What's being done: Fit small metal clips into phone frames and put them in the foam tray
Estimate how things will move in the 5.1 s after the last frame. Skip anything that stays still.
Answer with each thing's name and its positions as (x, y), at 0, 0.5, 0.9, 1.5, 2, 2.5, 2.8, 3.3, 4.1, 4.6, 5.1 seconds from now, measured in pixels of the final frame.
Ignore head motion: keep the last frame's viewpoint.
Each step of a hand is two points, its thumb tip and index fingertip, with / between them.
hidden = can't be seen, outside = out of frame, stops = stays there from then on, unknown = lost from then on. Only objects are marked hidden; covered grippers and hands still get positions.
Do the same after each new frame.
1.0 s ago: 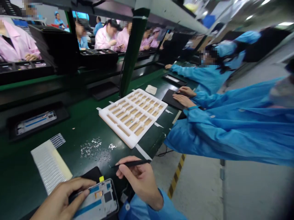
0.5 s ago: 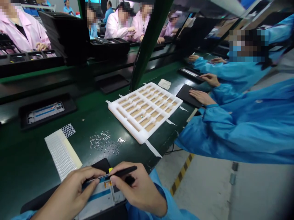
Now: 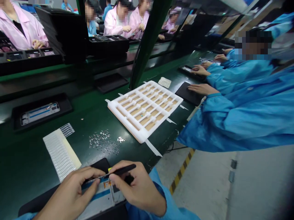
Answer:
black tweezers: (119, 171) (121, 171) (125, 177) (124, 197) (124, 199) (124, 203) (125, 203) (117, 193) (130, 174) (130, 196) (130, 207)
phone frame with blue strips: (99, 197) (99, 197) (99, 196) (99, 198) (100, 196) (100, 195) (99, 198) (93, 201) stops
thin white strip: hidden hidden hidden hidden hidden hidden hidden hidden hidden (88, 184) (98, 192)
left hand: (102, 178)/(108, 173) (101, 178)/(104, 178) (102, 176)/(106, 174) (101, 177)/(105, 170) (101, 175)/(103, 174) (100, 177)/(105, 171) (99, 178)/(108, 172) (87, 180)/(90, 174) (67, 137)/(65, 139) (84, 172)/(81, 174) (91, 193)/(97, 193)
right hand: (110, 174)/(107, 174) (111, 174)/(108, 175) (112, 179)/(108, 177) (115, 188)/(103, 185) (115, 188)/(104, 184) (116, 190)/(104, 187) (114, 190)/(104, 186) (108, 187)/(101, 186) (119, 173)/(114, 171) (114, 188)/(109, 186) (112, 188)/(108, 192)

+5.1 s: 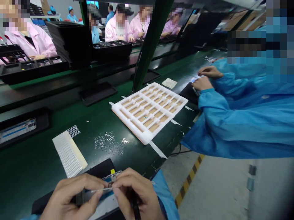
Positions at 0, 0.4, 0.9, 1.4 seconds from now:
black tweezers: (135, 205) (124, 186) (119, 189) (114, 197)
left hand: (98, 191)/(103, 190) (91, 187)/(98, 189) (96, 204)/(105, 183) (97, 201)/(104, 181)
right hand: (117, 186)/(114, 189) (130, 181)/(118, 180) (123, 177)/(115, 179) (116, 181)/(113, 175)

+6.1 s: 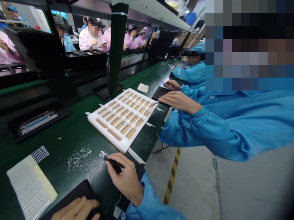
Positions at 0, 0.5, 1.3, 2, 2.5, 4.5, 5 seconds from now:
black tweezers: (114, 163) (115, 164) (98, 163) (121, 165) (124, 162) (123, 175) (101, 192)
phone frame with blue strips: hidden hidden (135, 125) (135, 125) (135, 125) outside outside
right hand: (109, 161)/(105, 158) (107, 163)/(104, 162) (89, 167)/(89, 168) (111, 163)/(110, 162) (114, 160)/(111, 160) (111, 178)/(109, 177) (89, 200)/(85, 200)

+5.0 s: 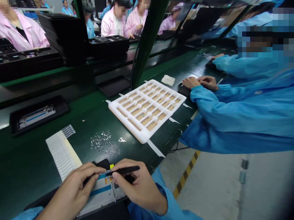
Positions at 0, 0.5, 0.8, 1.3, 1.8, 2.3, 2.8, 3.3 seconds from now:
black tweezers: (123, 170) (123, 168) (124, 171) (124, 180) (119, 186) (133, 166) (136, 196) (120, 193)
left hand: (100, 173)/(108, 170) (103, 173)/(107, 174) (102, 172)/(105, 174) (103, 173)/(107, 169) (92, 174)/(94, 166) (69, 138)/(68, 136) (90, 181)/(92, 175) (92, 192)/(95, 178)
right hand: (113, 174)/(109, 173) (113, 172)/(110, 171) (114, 173)/(110, 172) (113, 178)/(106, 175) (112, 181)/(104, 180) (125, 164)/(121, 164) (124, 182)/(117, 177) (117, 178)/(111, 181)

